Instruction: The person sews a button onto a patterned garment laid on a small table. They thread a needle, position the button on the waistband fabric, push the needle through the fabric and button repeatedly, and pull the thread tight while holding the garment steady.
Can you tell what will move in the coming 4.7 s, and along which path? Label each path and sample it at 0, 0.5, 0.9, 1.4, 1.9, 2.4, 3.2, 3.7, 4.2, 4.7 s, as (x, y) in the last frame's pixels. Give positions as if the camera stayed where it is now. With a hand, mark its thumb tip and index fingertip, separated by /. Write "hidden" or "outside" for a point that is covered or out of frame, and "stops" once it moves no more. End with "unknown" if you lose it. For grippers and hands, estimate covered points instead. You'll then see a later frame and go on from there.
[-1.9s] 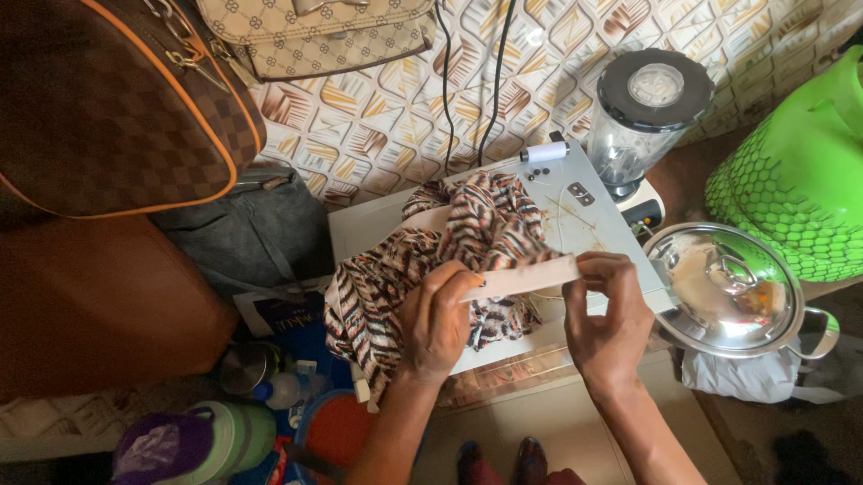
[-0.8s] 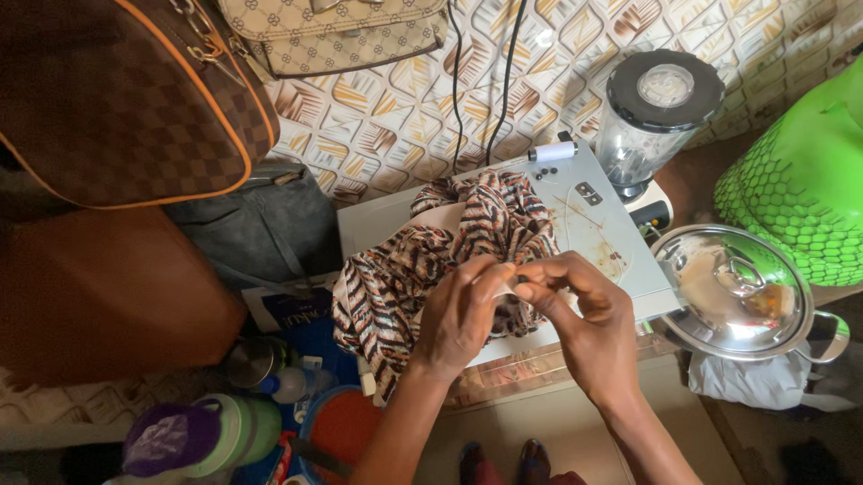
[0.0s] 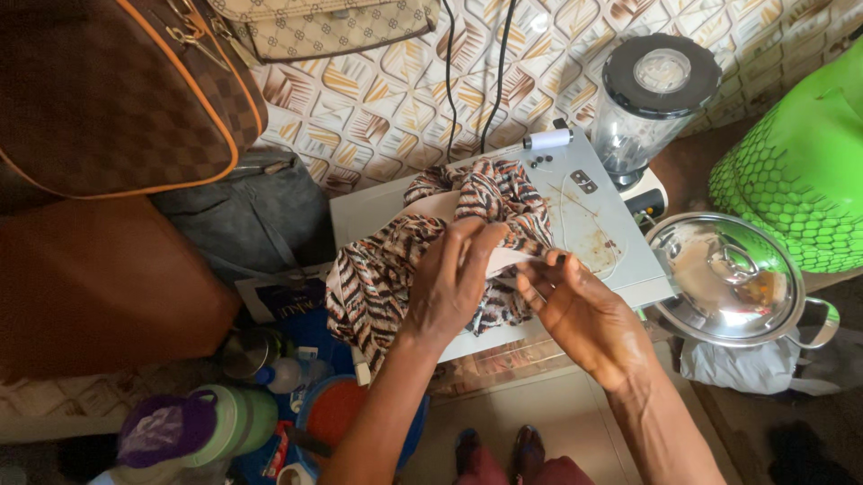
small black button: hidden (600, 253) (578, 259) (574, 259) (579, 268) (569, 282) (560, 257) (520, 271) (511, 270) (502, 269)
left hand: (483, 246)/(496, 223) (427, 244)/(439, 231) (414, 248)/(418, 233) (439, 295)/(421, 226) (499, 282)/(511, 277) (490, 274)/(513, 275) (490, 275)/(510, 283) (492, 275)/(509, 280) (504, 279)/(513, 280) (490, 272)/(505, 275)
right hand: (574, 260)/(553, 265) (615, 251)/(595, 256) (590, 256)/(562, 256) (586, 257)/(567, 260) (592, 266)/(571, 266) (583, 288)/(572, 280) (558, 267)/(561, 255) (515, 285)/(523, 260) (518, 290)/(516, 262) (583, 261)/(591, 248)

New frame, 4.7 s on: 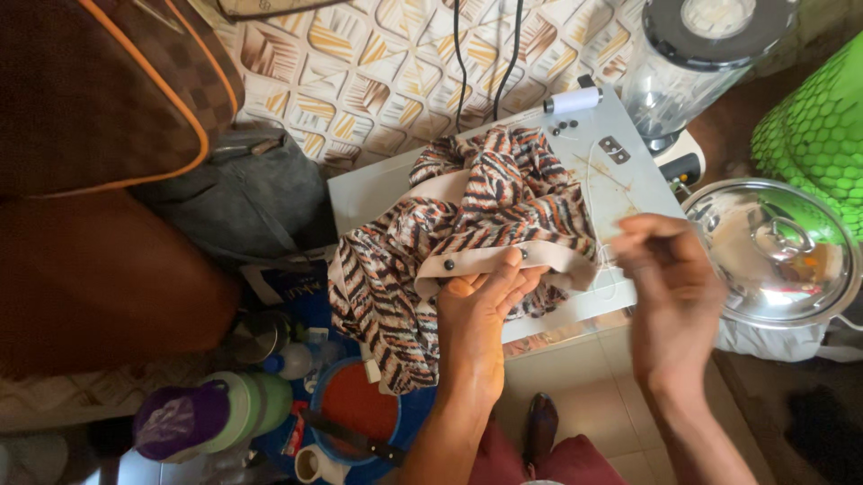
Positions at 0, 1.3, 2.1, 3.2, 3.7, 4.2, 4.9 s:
small black button: (523, 252) (525, 228) (542, 225) (547, 227) hidden hidden hidden
sewing needle with white thread: (589, 164) (605, 160) (651, 175) (567, 240) (550, 232) (552, 227) (549, 233)
left hand: (510, 255)/(526, 258) (513, 230)/(522, 232) (529, 228)/(542, 228) (534, 230)/(547, 235) (511, 223)/(535, 234) (521, 244)/(544, 261) (512, 241)/(520, 219)
right hand: (619, 244)/(629, 228) (610, 168)/(616, 170) (663, 183)/(654, 179) (566, 251)/(563, 212) (568, 252)/(549, 219) (568, 247)/(549, 216) (555, 250)/(551, 224)

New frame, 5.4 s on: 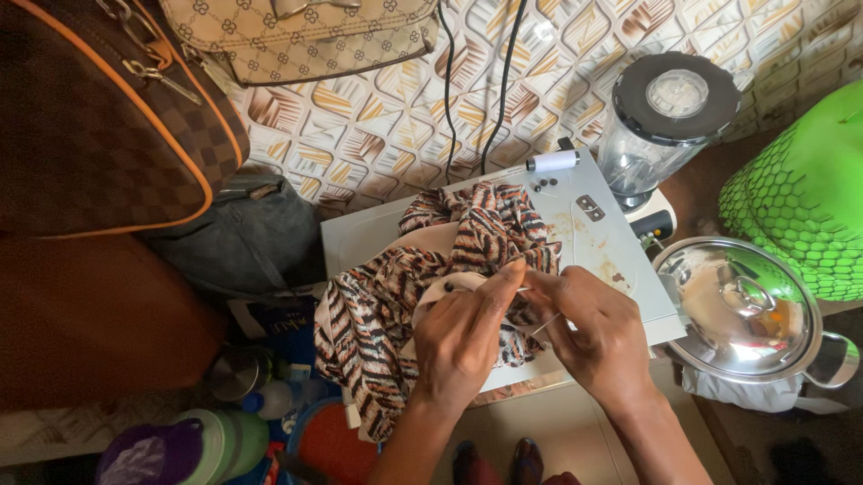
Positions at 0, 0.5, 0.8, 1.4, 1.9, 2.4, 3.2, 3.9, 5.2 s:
sewing needle with white thread: (526, 290) (565, 280) (568, 273) (561, 280) (557, 287) (550, 258) (538, 278) (539, 271) (544, 299)
left hand: (494, 291)/(512, 258) (542, 274)/(551, 252) (543, 273)/(554, 253) (539, 273)/(545, 257) (530, 275)/(541, 261) (528, 274)/(522, 265) (521, 260)/(514, 253) (519, 262)/(515, 252) (539, 290)/(530, 276)
right hand: (536, 302)/(534, 274) (579, 282)/(577, 262) (575, 276)/(580, 255) (564, 285)/(572, 285) (563, 301)/(565, 294) (549, 267)/(558, 264) (556, 296)/(548, 283) (557, 295)/(549, 283) (555, 304)/(557, 289)

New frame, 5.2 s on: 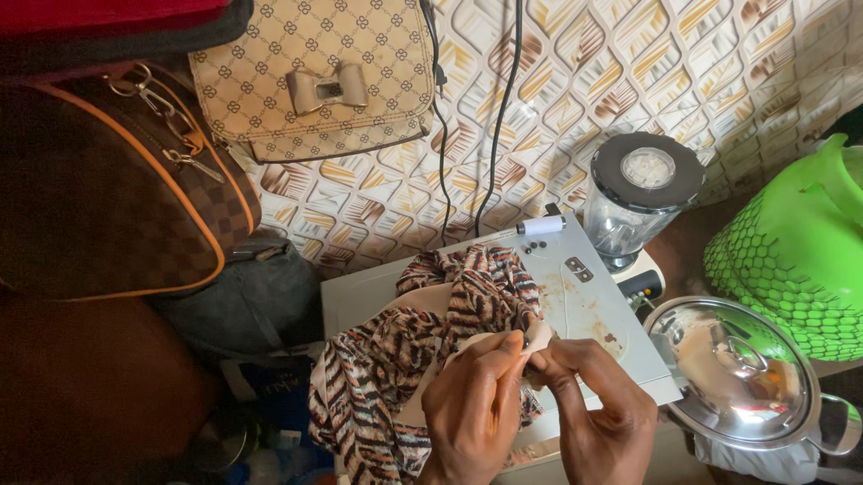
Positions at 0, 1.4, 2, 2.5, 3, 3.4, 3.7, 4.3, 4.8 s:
striped patterned garment with beige band: (421, 353) (420, 360) (424, 376) (426, 380) (426, 382) (429, 387) (431, 388) (427, 380) (424, 372)
small black button: hidden hidden (536, 332) hidden hidden hidden hidden (511, 328) hidden
sewing needle with white thread: (530, 356) (528, 341) (546, 321) (781, 321) (538, 327) (626, 267) (657, 262) (528, 311) (576, 284)
left hand: (523, 349)/(513, 337) (515, 336)/(510, 322) (524, 345)/(525, 333) (502, 343)/(502, 333) (512, 340)/(515, 327) (503, 336)/(503, 324) (502, 333)/(501, 321) stops
right hand: (540, 360)/(541, 346) (537, 353)/(554, 342) (563, 330)/(562, 322) (848, 306)/(843, 309) (543, 343)/(539, 322) (650, 275)/(646, 267) (669, 264)/(675, 251) (527, 323)/(513, 314) (572, 306)/(563, 285)

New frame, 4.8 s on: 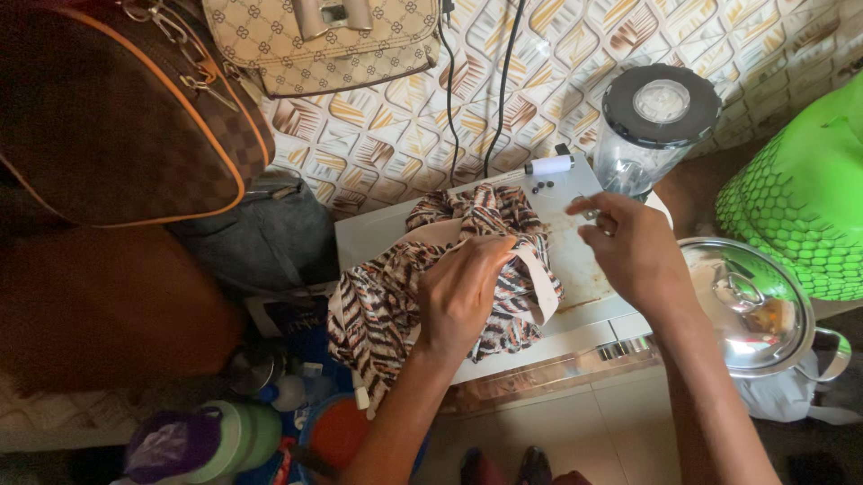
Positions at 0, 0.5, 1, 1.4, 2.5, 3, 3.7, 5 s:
sewing needle with white thread: (587, 214) (574, 205) (580, 203) (541, 252) (534, 255) (530, 256) (537, 259) (643, 231)
left hand: (510, 246)/(508, 237) (510, 254)/(509, 242) (508, 252)/(504, 240) (505, 255)/(503, 242) (516, 260)/(512, 245) (516, 265)/(512, 244) (522, 265)/(520, 254) (522, 262)/(514, 257)
right hand: (581, 235)/(573, 216) (563, 214)/(568, 217) (574, 219)/(574, 197) (573, 265)/(561, 240) (549, 267)/(544, 247) (560, 278)/(539, 255) (549, 267)/(555, 256) (656, 245)/(641, 240)

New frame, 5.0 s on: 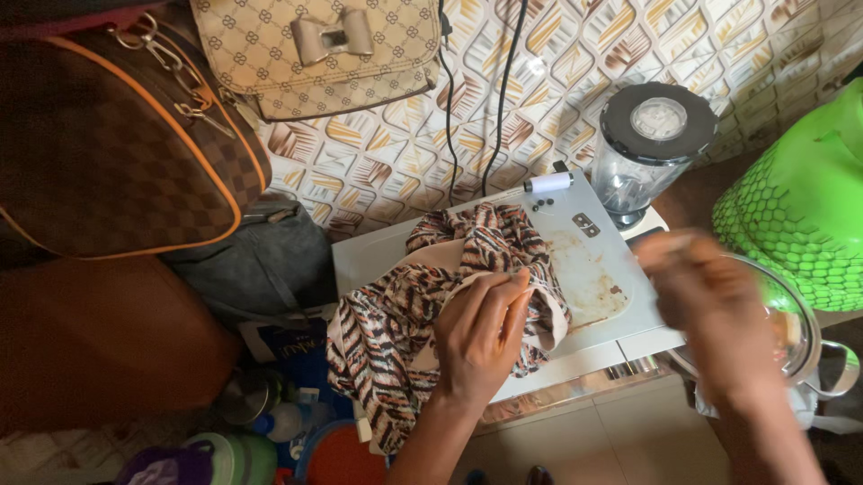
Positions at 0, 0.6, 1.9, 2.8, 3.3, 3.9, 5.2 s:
sewing needle with white thread: (647, 248) (649, 241) (550, 274) (577, 277) (585, 234) (534, 287) (571, 244)
right hand: (661, 262)/(645, 257) (668, 245)/(663, 240) (558, 284)/(549, 263) (594, 282)/(587, 280) (579, 252)/(576, 236) (551, 293)/(547, 287) (583, 244)/(580, 240)

